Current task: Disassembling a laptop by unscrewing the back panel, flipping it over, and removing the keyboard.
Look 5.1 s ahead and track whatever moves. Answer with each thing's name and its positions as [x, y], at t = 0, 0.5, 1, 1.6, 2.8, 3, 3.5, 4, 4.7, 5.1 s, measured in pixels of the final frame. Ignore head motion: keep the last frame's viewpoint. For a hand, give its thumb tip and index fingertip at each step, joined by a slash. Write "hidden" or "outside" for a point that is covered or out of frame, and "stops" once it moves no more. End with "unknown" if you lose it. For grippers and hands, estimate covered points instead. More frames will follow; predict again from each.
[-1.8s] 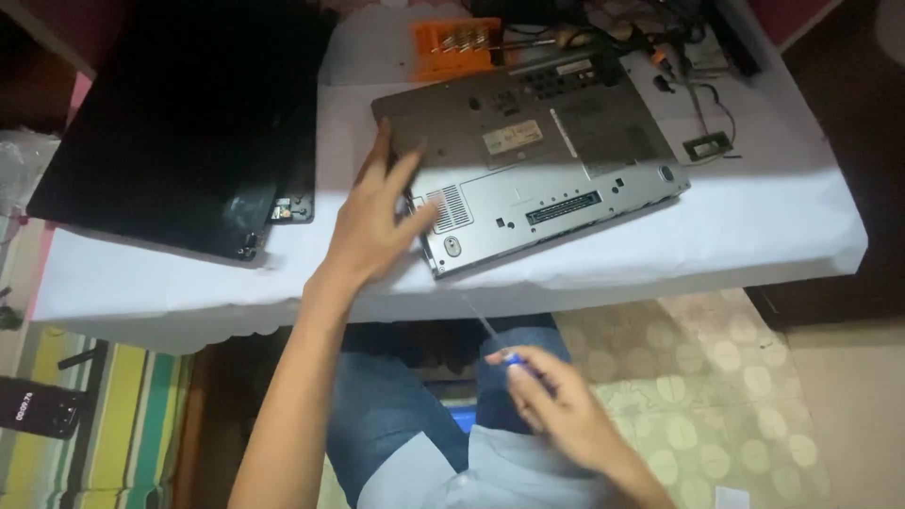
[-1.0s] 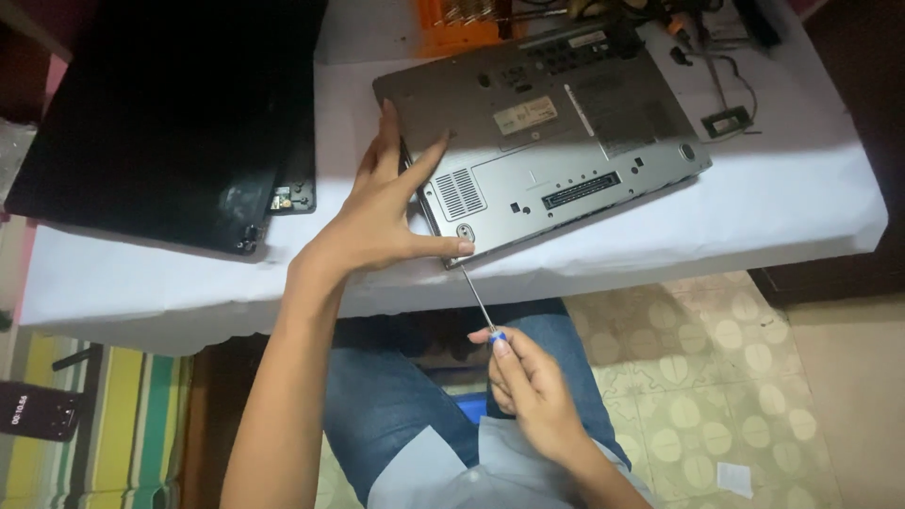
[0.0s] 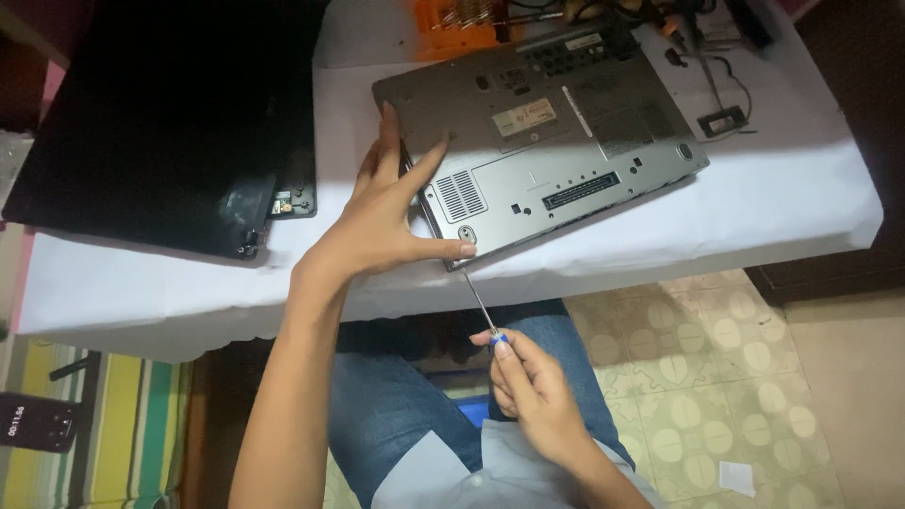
blue-handled screwdriver: [499, 339] [505, 341] [504, 334] [503, 355] [496, 350] [501, 350] [500, 350] [494, 350] [505, 359] [508, 359]
left hand: [470, 255]/[446, 137] [473, 252]/[450, 128] [470, 239]/[446, 121] [471, 254]/[447, 138] [471, 256]/[447, 141] [470, 258]/[448, 140] [470, 258]/[445, 143] [468, 260]/[443, 143] [462, 324]/[460, 319] [490, 311]/[493, 312]
right hand: [501, 349]/[470, 344] [510, 335]/[480, 344] [494, 336]/[505, 377] [487, 334]/[490, 361] [500, 334]/[479, 370] [476, 344]/[491, 358] [485, 360]/[502, 339] [505, 350]/[483, 325] [490, 365]/[500, 343] [505, 367]/[522, 332]

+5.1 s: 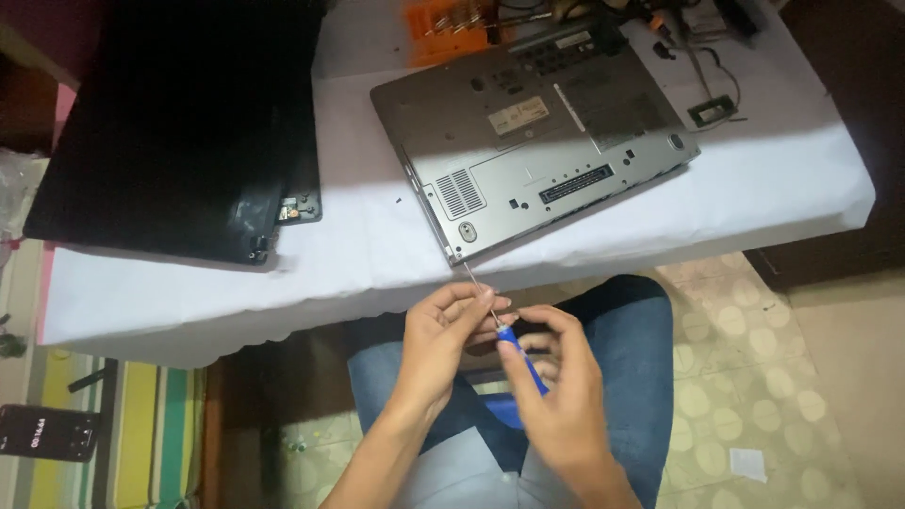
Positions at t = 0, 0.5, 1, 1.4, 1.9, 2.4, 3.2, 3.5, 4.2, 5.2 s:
left hand: [490, 295]/[493, 296] [495, 304]/[495, 283] [499, 296]/[505, 280] [496, 297]/[511, 282] [483, 286]/[493, 282] [484, 285]/[493, 277] [479, 280]/[490, 264] [483, 275]/[484, 272] [481, 274]/[488, 267] [494, 289]/[488, 286]
right hand: [506, 346]/[521, 314] [507, 392]/[503, 369] [521, 387]/[494, 372] [524, 382]/[486, 372] [521, 387]/[482, 378] [511, 391]/[485, 371] [523, 365]/[478, 366] [514, 380]/[492, 368] [513, 377]/[485, 365] [502, 362]/[486, 350]

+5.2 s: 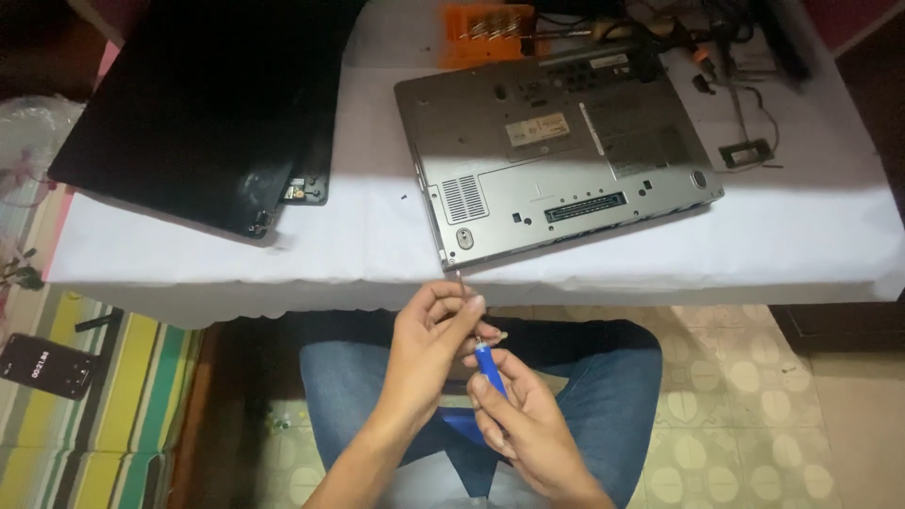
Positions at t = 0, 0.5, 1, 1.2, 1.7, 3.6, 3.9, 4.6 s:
blue-handled screwdriver: [485, 356] [482, 355] [484, 353] [483, 354] [494, 374] hidden [662, 320] [524, 170]
left hand: [479, 301]/[475, 298] [464, 287]/[485, 289] [465, 283]/[486, 278] [458, 281]/[474, 274] [464, 274]/[472, 271] [357, 24]/[357, 35] [374, 26]/[376, 27] [455, 234]/[470, 206]
right hand: [475, 377]/[463, 363] [490, 376]/[457, 369] [482, 374]/[455, 365] [480, 377]/[456, 367] [492, 397]/[468, 389] unknown

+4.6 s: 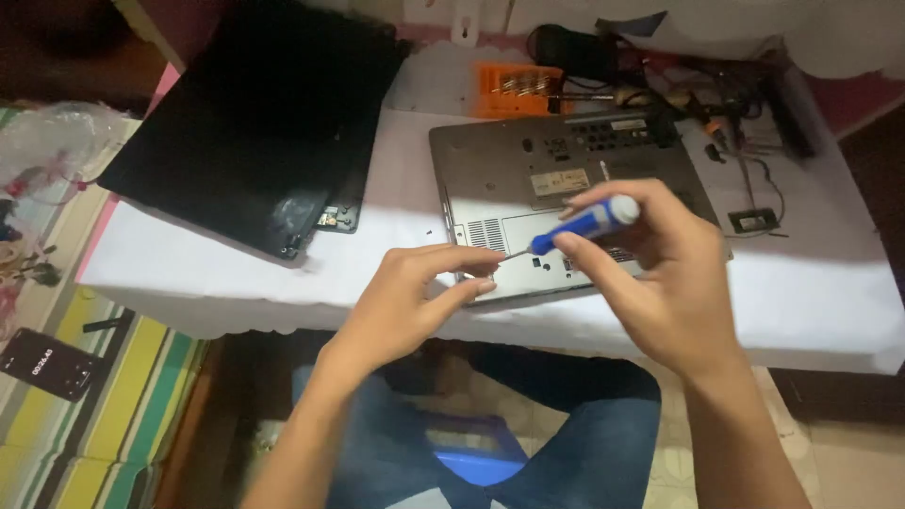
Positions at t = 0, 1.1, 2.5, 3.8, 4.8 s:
blue-handled screwdriver: [563, 235] [508, 240] [480, 282] [488, 284] [490, 284]
left hand: [489, 283]/[503, 258] [479, 293]/[494, 291] [486, 306]/[477, 285] [499, 307]/[483, 302] [491, 309]/[504, 293]
right hand: [560, 249]/[578, 207] [485, 253]/[514, 230] [522, 264]/[508, 269] [504, 262]/[543, 266] [545, 276]/[513, 286]

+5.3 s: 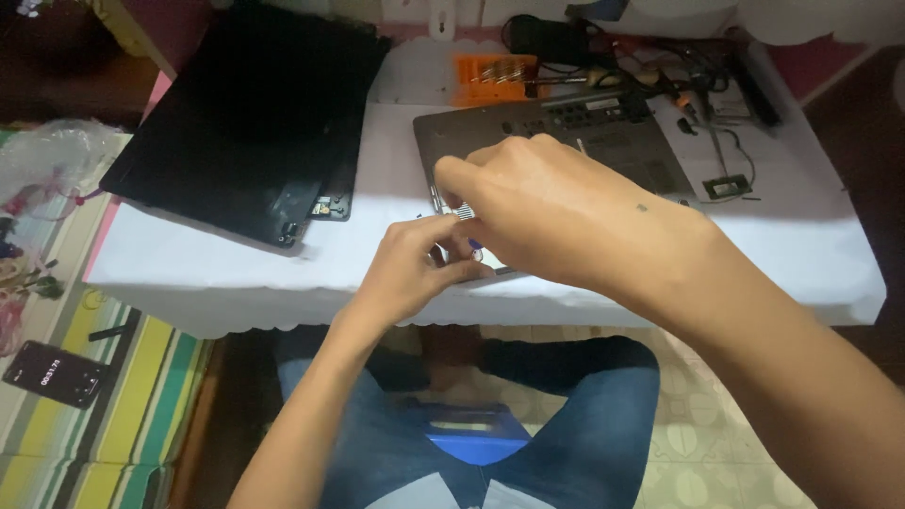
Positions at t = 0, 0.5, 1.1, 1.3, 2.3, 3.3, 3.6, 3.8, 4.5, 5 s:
blue-handled screwdriver: [475, 243] [475, 217] [474, 217] [479, 226] [481, 217] [556, 208] [553, 192] [557, 189] [568, 188] [609, 192]
left hand: [487, 272]/[489, 250] [487, 262]/[478, 260] [483, 265]/[466, 262] [474, 264]/[482, 258] [478, 261]/[473, 262] [457, 262]/[460, 260] [443, 266]/[460, 252] [462, 233]/[464, 243] [398, 63]/[395, 71] [542, 228]/[505, 155]
right hand: [481, 226]/[485, 215] [463, 240]/[486, 214] [469, 238]/[474, 213] [488, 233]/[479, 228] [479, 228]/[479, 219] [575, 187]/[577, 171] [573, 175]/[570, 167] [577, 173]/[575, 166] [589, 164]/[591, 154] [624, 145]/[618, 153]

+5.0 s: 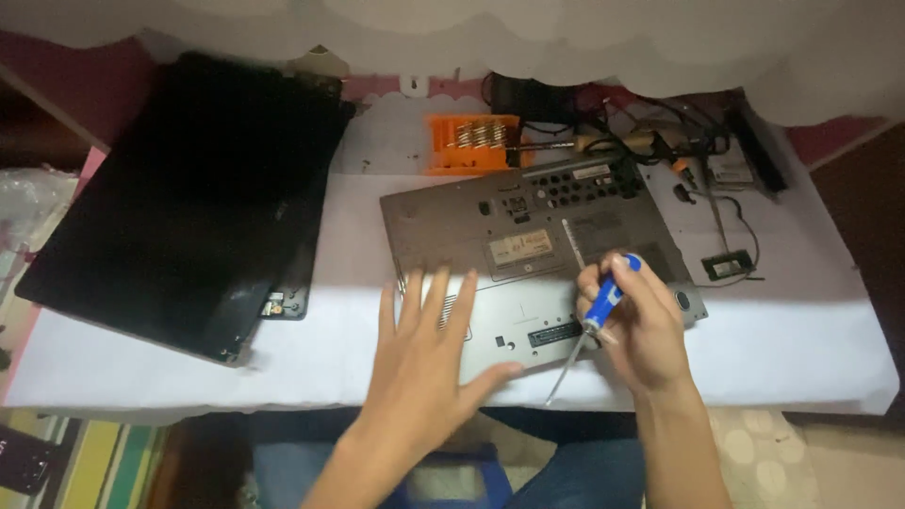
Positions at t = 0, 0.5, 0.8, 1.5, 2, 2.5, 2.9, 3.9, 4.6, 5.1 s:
blue-handled screwdriver: [595, 320] [591, 318] [584, 270] [527, 269] [509, 276] [512, 307] [522, 314] [523, 292] [547, 280] [562, 264]
silver laptop: [537, 271] [503, 304] [507, 309] stops
left hand: [517, 364]/[474, 274] [463, 423]/[446, 316] [460, 376]/[444, 307] [455, 307]/[468, 282] [497, 308]/[513, 300] [509, 329]/[513, 321] [527, 341]/[519, 328] [515, 331]/[523, 317] [531, 322]/[520, 316] [470, 301]/[475, 289]
right hand: [613, 266]/[605, 274] [628, 282]/[622, 282] [600, 242]/[615, 236] [498, 260]/[558, 254] [486, 280]/[537, 272] [511, 319]/[544, 310] [537, 351]/[523, 308] [538, 322]/[539, 312] [537, 272]/[544, 234] [586, 239]/[594, 223]

